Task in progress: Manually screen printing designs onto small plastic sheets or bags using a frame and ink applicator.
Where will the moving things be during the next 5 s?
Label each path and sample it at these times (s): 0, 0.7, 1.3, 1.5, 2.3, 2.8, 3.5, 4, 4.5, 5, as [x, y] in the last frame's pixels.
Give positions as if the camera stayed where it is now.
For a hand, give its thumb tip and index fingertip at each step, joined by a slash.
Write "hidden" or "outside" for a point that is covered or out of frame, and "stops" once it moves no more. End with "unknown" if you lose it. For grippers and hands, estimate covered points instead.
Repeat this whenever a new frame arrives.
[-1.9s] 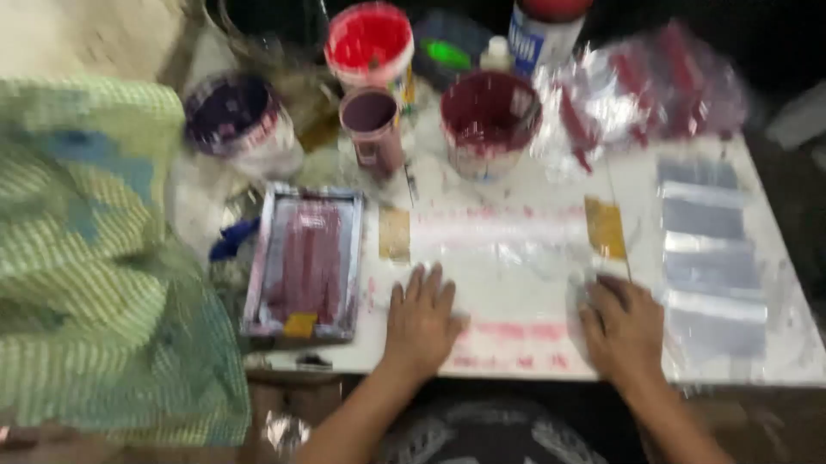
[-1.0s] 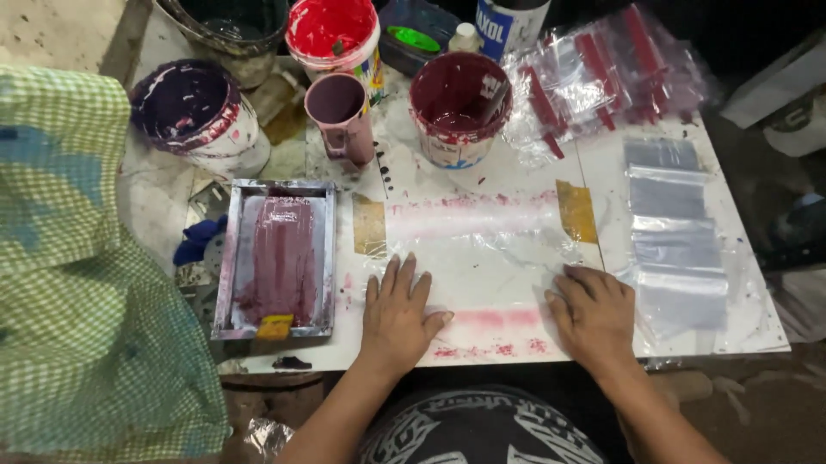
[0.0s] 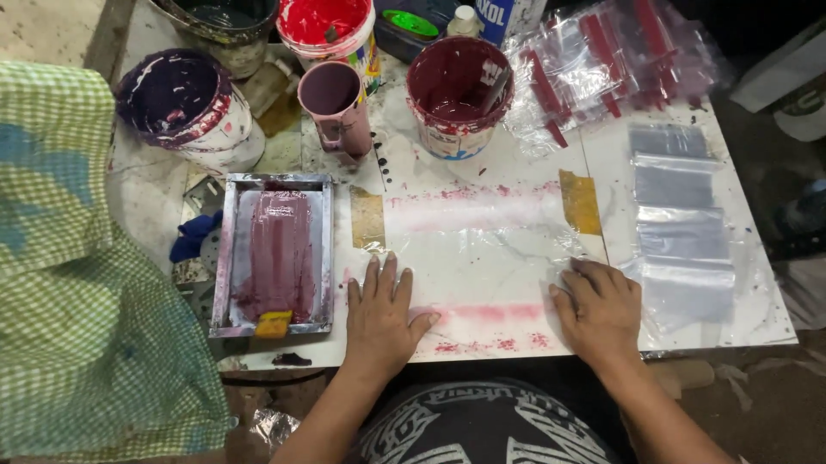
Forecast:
left hand: [438, 316]/[409, 274] [430, 308]/[397, 264] [450, 322]/[417, 275] [449, 322]/[418, 275] [444, 320]/[413, 272] [442, 320]/[409, 274] [444, 324]/[409, 276] [446, 322]/[411, 278] [446, 322]/[411, 278] [424, 306]/[394, 268]

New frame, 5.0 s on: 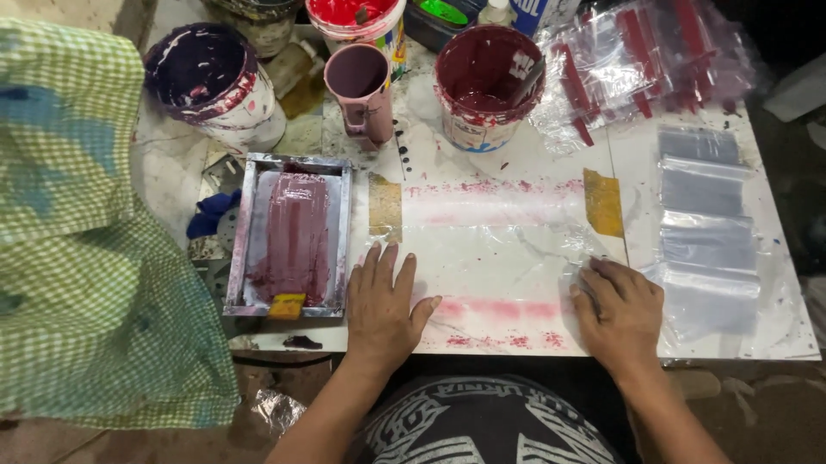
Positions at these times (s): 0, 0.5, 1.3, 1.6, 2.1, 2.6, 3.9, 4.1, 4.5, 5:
metal screen printing frame with maroon ink: [290, 236] [290, 236] [307, 231] [303, 233] [388, 265] [515, 254] [537, 250] [536, 249] [538, 257] [527, 259]
left hand: [439, 298]/[411, 258] [289, 271]/[258, 262] [254, 269]/[240, 277] [254, 274]/[240, 277] [332, 311]/[323, 316] [461, 288]/[451, 292] [490, 291]/[479, 299] [490, 290]/[479, 298] [493, 296]/[480, 305] [481, 301]/[468, 313]
right hand: [573, 285]/[582, 274] [587, 285]/[587, 270] [356, 294]/[355, 269] [344, 296]/[348, 270] [451, 330]/[445, 305] [584, 326]/[577, 303] [614, 350]/[611, 325] [611, 352]/[611, 326] [616, 354]/[613, 331] [604, 360]/[602, 332]

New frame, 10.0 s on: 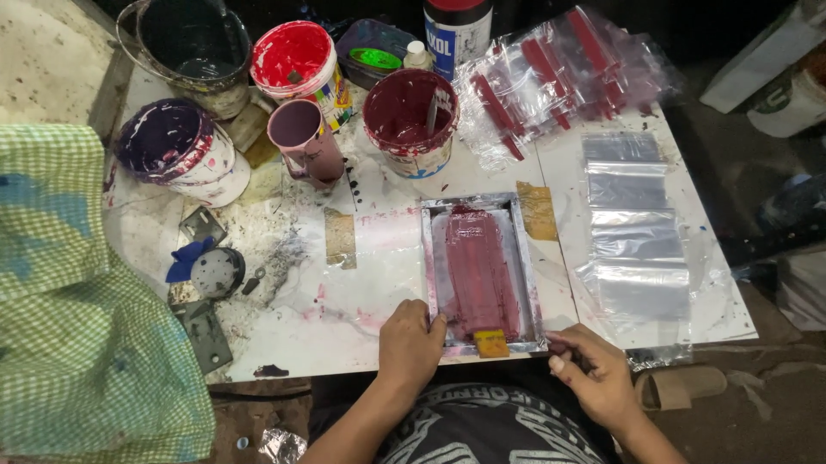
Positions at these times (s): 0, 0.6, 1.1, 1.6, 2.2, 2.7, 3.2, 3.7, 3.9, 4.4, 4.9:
small yellow squeegee: [490, 343] [490, 343] [490, 343] [490, 343] [490, 343] [490, 343] [490, 343] [490, 343] [484, 342] [490, 307] [464, 211]
left hand: [439, 316]/[427, 331] [439, 317]/[428, 329] [447, 318]/[423, 272] [452, 327]/[435, 280] [441, 346]/[436, 282] [444, 349]/[435, 279] [446, 355]/[434, 270] [444, 350]/[437, 273] [445, 351]/[437, 279] stops
right hand: [553, 359]/[545, 335] [552, 358]/[545, 337] [545, 343]/[544, 311] [542, 336]/[539, 311] [535, 327]/[539, 317] [533, 337]/[538, 315] [531, 330]/[539, 322] [518, 328]/[523, 306] [492, 357]/[487, 339] [494, 302]/[495, 293] [474, 215]/[474, 213]

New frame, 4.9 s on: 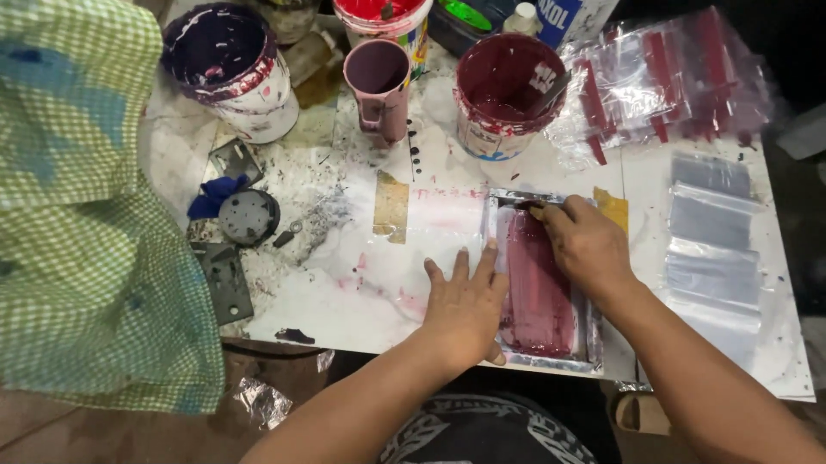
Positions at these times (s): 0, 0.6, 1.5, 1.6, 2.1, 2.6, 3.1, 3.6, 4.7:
small yellow squeegee: [537, 210] [529, 213] [546, 272] [541, 252] [545, 319] [541, 227] [552, 216] [548, 328] [545, 210]
right hand: [548, 217]/[546, 214] [538, 217]/[541, 214] [555, 275]/[550, 266] [555, 257]/[554, 250] [560, 322]/[563, 316] [543, 227]/[546, 224] [561, 224]/[564, 215] [553, 332]/[553, 329] [555, 214]/[556, 207]

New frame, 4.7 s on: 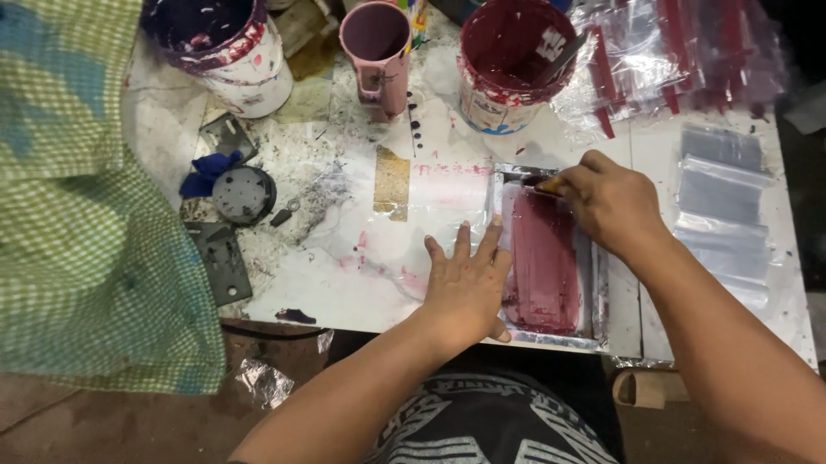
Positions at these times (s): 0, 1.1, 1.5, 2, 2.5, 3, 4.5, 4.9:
small yellow squeegee: [550, 184] [547, 202] [545, 200] [538, 182] [537, 317] [542, 204] [564, 219] [541, 199]
right hand: [560, 189]/[561, 181] [554, 206]/[555, 204] [550, 201]/[552, 196] [549, 188]/[546, 184] [564, 331]/[550, 312] [547, 206]/[547, 202] [574, 223]/[579, 215] [548, 200]/[548, 198]

